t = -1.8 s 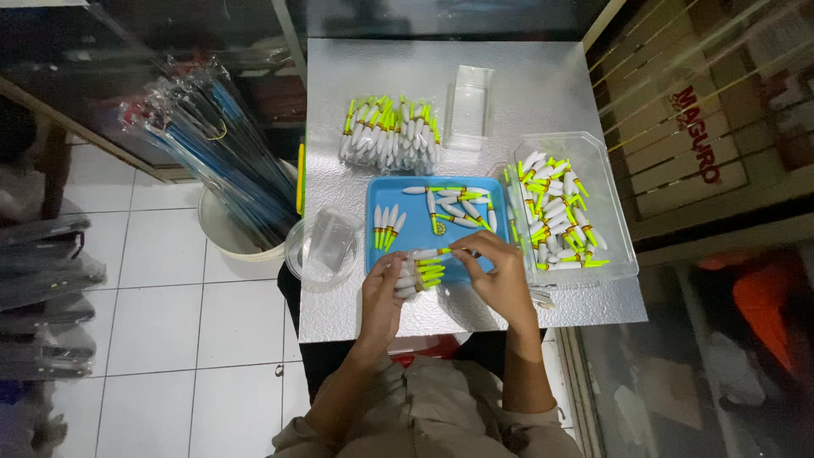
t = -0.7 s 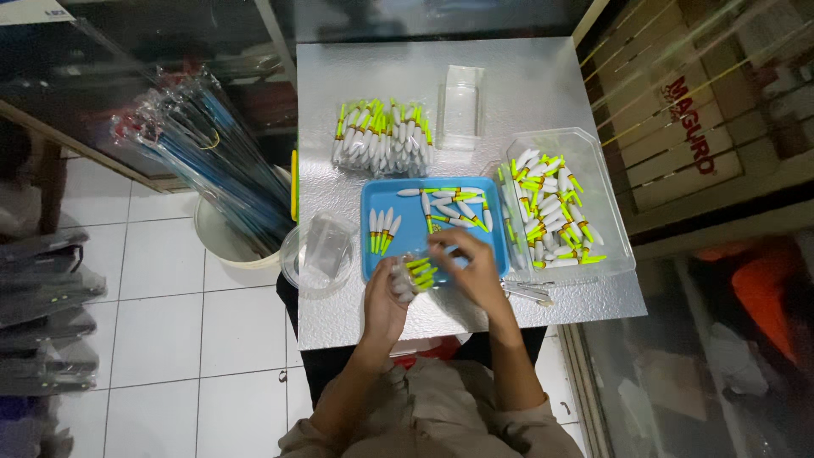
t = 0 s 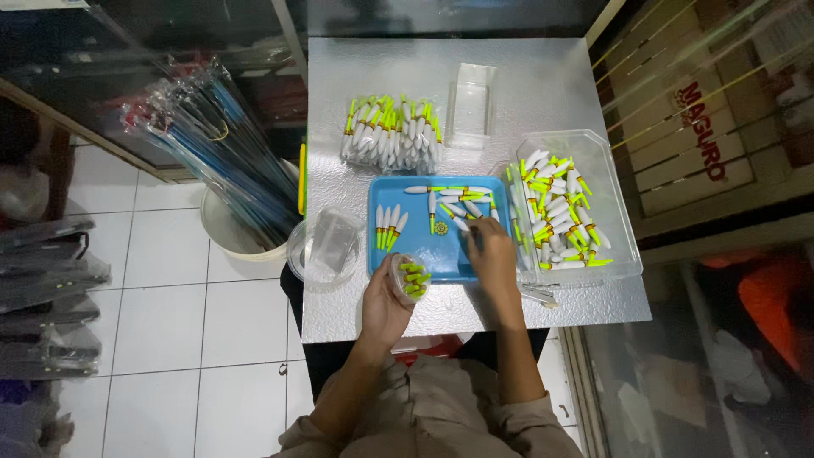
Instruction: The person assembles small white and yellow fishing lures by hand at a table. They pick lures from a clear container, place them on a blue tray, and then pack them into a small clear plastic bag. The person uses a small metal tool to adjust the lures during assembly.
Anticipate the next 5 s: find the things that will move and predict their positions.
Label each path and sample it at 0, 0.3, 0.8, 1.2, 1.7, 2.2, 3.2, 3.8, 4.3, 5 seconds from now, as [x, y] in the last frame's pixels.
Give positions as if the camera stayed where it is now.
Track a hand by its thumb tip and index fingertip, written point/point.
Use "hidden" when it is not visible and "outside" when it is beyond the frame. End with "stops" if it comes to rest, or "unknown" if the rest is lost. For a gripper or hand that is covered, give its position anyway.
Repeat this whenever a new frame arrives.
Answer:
white and yellow lure: [463, 225] [490, 223] [438, 261] [432, 255] hidden hidden hidden hidden hidden hidden
white and yellow lure: [462, 212] [462, 212] [462, 212] [462, 212] [462, 212] [462, 212] [462, 212] [462, 212] [460, 212] [448, 259]
left hand: [383, 258]/[401, 262] [387, 259]/[398, 258] [390, 258]/[398, 256] [394, 258]/[402, 259] [392, 261]/[399, 261] [387, 254]/[397, 255] [384, 256]/[394, 258] [389, 260]/[396, 263] [372, 254]/[385, 252] [395, 261]/[399, 252]
right hand: [466, 232]/[465, 226] [481, 238]/[477, 224] [437, 267]/[465, 245] [424, 273]/[444, 247] [412, 277]/[415, 241] [406, 288]/[412, 240] [410, 283]/[411, 267] [414, 282]/[414, 257] [473, 232]/[469, 218] [468, 243]/[458, 249]

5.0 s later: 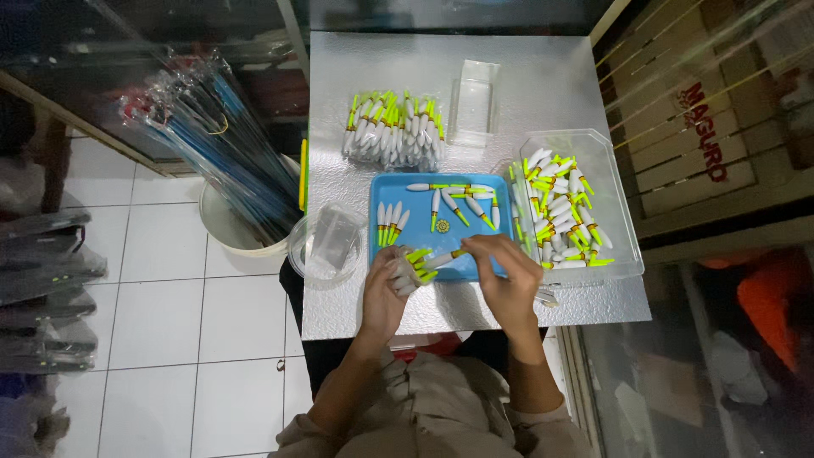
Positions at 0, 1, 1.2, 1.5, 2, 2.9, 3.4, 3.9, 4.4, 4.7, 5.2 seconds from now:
small clear plastic bag of lures: [410, 271] [413, 278] [412, 282] [417, 285] [426, 281] [403, 278] [409, 280] [411, 284] [400, 280] [396, 282] [402, 282]
white and yellow lure: [454, 209] [454, 209] [454, 209] [454, 209] [454, 209] [456, 222] [440, 281] [430, 281] hidden hidden hidden
white and yellow lure: [435, 210] [435, 210] [435, 210] [435, 210] [435, 210] [435, 210] [435, 210] [435, 210] [436, 210] [437, 221] [419, 277]
left hand: [395, 259]/[399, 250] [389, 255]/[399, 259] [391, 253]/[402, 254] [399, 253]/[405, 257] [401, 256]/[411, 257] [379, 257]/[389, 259] [383, 256]/[396, 260] [392, 260]/[404, 257] [380, 259]/[393, 255] stops
right hand: [469, 241]/[459, 247] [395, 295]/[410, 248] [397, 282]/[399, 264] [391, 286]/[409, 267] [411, 269]/[415, 267] [465, 228]/[460, 220] [457, 285]/[453, 286] [436, 278]/[429, 282] [429, 227]/[443, 225] [448, 227]/[449, 224] [440, 285]/[437, 283]

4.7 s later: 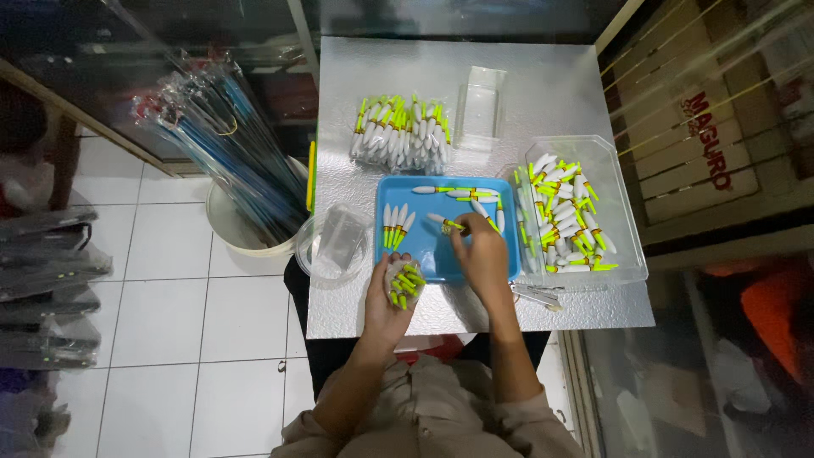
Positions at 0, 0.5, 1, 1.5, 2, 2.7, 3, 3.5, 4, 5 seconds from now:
small clear plastic bag of lures: [403, 282] [410, 283] [416, 284] [411, 282] [408, 285] [409, 281] [416, 283] [424, 278] [415, 277] [415, 274]
white and yellow lure: [446, 223] [431, 275] [425, 275] hidden hidden hidden hidden hidden hidden hidden
white and yellow lure: [483, 214] [483, 214] [483, 214] [483, 214] [477, 218] [444, 286] [428, 282] hidden hidden hidden
white and yellow lure: [500, 212] [500, 212] [500, 212] [500, 212] [500, 212] [500, 212] [500, 212] [500, 212] [504, 210] [447, 265]
right hand: [456, 228]/[457, 225] [451, 284]/[448, 282] [438, 281]/[433, 290] [466, 253]/[464, 243] [482, 232]/[490, 230] [457, 297]/[447, 290] [442, 286]/[437, 284] [442, 274]/[435, 256] [486, 222]/[491, 208] [446, 271]/[465, 258]

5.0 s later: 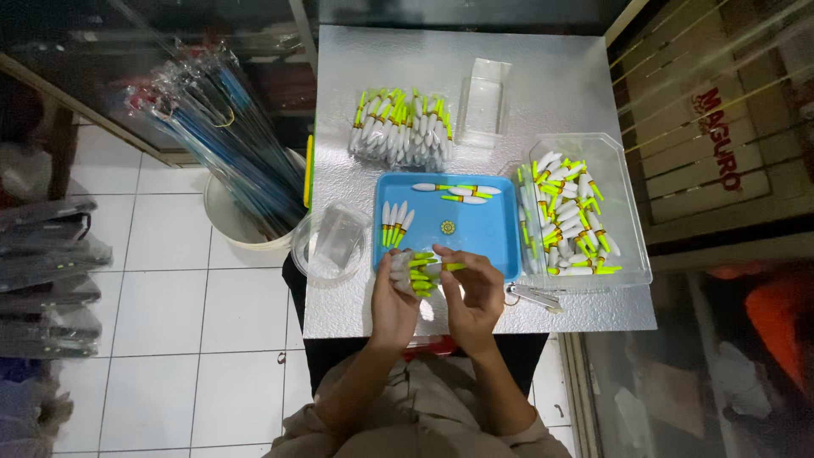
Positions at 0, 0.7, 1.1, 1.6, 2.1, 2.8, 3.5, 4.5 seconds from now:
small clear plastic bag of lures: [412, 272] [412, 285] [410, 277] [411, 279] [408, 281] [405, 280] [380, 279] [396, 283]
white and yellow lure: [404, 226] [404, 226] [404, 226] [404, 226] [404, 226] [404, 226] [404, 226] [433, 294]
left hand: [384, 256]/[396, 251] [397, 259]/[409, 258] [390, 255]/[401, 255] [393, 252]/[409, 255] [389, 249]/[402, 257] [388, 253]/[401, 260] [359, 254]/[375, 258] [375, 258]/[386, 262]
right hand: [441, 273]/[462, 260] [419, 278]/[420, 275] [421, 282]/[410, 268] [411, 295]/[427, 249] [431, 297]/[425, 294] [423, 299]/[411, 288] [451, 249]/[438, 233] [435, 296]/[452, 288]

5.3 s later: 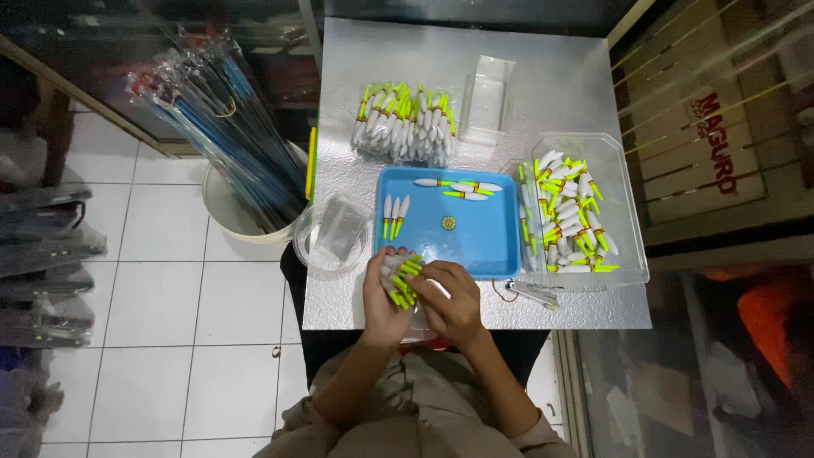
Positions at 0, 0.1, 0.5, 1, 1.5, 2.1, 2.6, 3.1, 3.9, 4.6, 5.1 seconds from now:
small clear plastic bag of lures: [399, 279] [396, 281] [383, 281] [387, 280] [394, 286] [389, 286] [398, 284] [416, 274] [407, 259] [412, 255] [418, 248]
white and yellow lure: [401, 216] [401, 216] [405, 214] [438, 208] [438, 234] [439, 285] [409, 276] hidden hidden hidden hidden
left hand: [382, 251]/[389, 259] [378, 252]/[386, 258] [367, 251]/[378, 255] [373, 250]/[384, 254] [380, 249]/[391, 252] [375, 249]/[383, 259] [382, 249]/[391, 259] [385, 261]/[410, 244] [400, 262]/[403, 237] [409, 260]/[407, 244] [412, 256]/[406, 236]
right hand: [416, 286]/[406, 279] [414, 290]/[405, 287] [414, 236]/[398, 232] [420, 228]/[419, 228] [442, 232]/[425, 225] [460, 284]/[455, 289] [429, 287]/[418, 295] [451, 274]/[445, 275] [414, 280]/[421, 272] [412, 278]/[425, 271] [429, 257]/[434, 259]

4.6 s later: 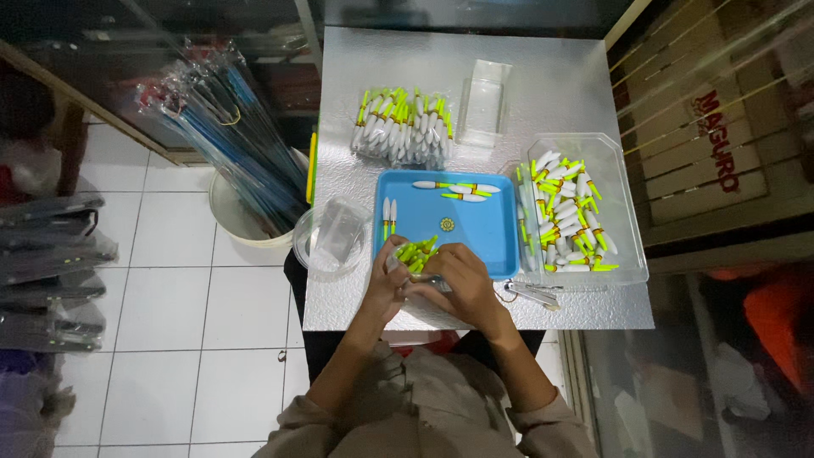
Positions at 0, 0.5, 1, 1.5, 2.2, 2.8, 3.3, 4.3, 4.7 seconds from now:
small clear plastic bag of lures: [411, 260] [417, 252] [412, 265] [409, 267] [410, 271] [409, 262] [416, 267] [414, 277] [422, 278]
white and yellow lure: hidden hidden [434, 249] [441, 233] [440, 234] [426, 254] hidden hidden hidden
left hand: [409, 264]/[407, 249] [412, 260]/[406, 241] [424, 293]/[424, 259] [420, 283]/[429, 257] [431, 318]/[434, 250] [425, 283]/[421, 241] [422, 289]/[429, 245] [435, 295]/[426, 253] [441, 297]/[431, 259]
right hand: [411, 282]/[423, 275] [427, 260]/[432, 263] [438, 251]/[435, 241] [443, 222]/[447, 209] [445, 223]/[452, 209] [425, 254]/[428, 237] [424, 292]/[436, 260] [432, 294]/[436, 282] [446, 281]/[444, 288]

